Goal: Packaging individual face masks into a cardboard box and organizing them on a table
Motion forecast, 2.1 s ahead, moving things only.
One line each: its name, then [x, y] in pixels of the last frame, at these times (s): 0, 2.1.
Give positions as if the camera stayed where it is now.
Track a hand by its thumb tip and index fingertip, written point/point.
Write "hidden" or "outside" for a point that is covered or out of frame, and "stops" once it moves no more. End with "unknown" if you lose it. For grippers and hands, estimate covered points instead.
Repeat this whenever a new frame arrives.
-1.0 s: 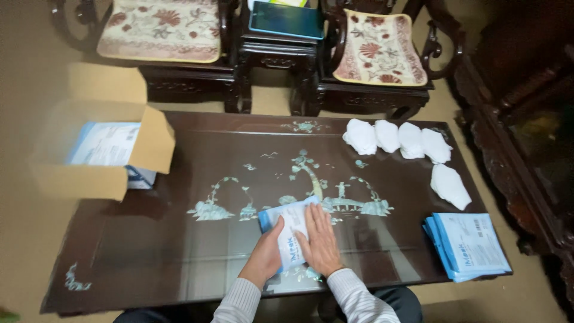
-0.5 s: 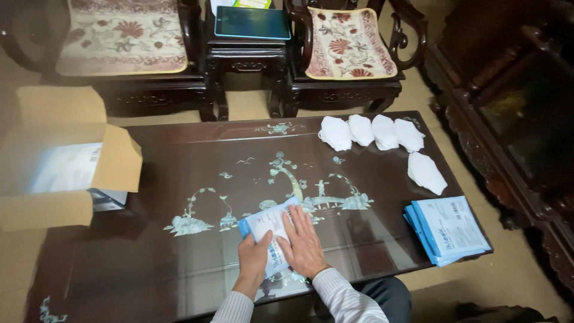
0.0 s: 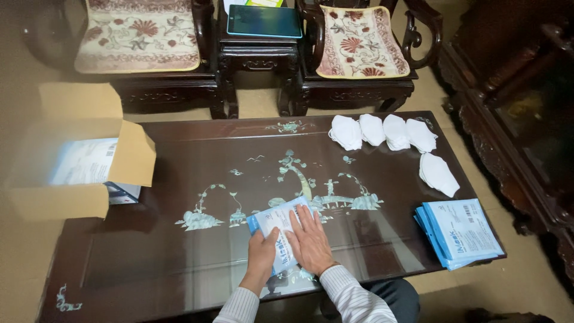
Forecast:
blue and white face mask packet: [281, 233] [90, 164]
left hand: [276, 228]/[278, 227] [95, 184]/[98, 167]
right hand: [287, 234]/[290, 210] [303, 230]/[313, 213]

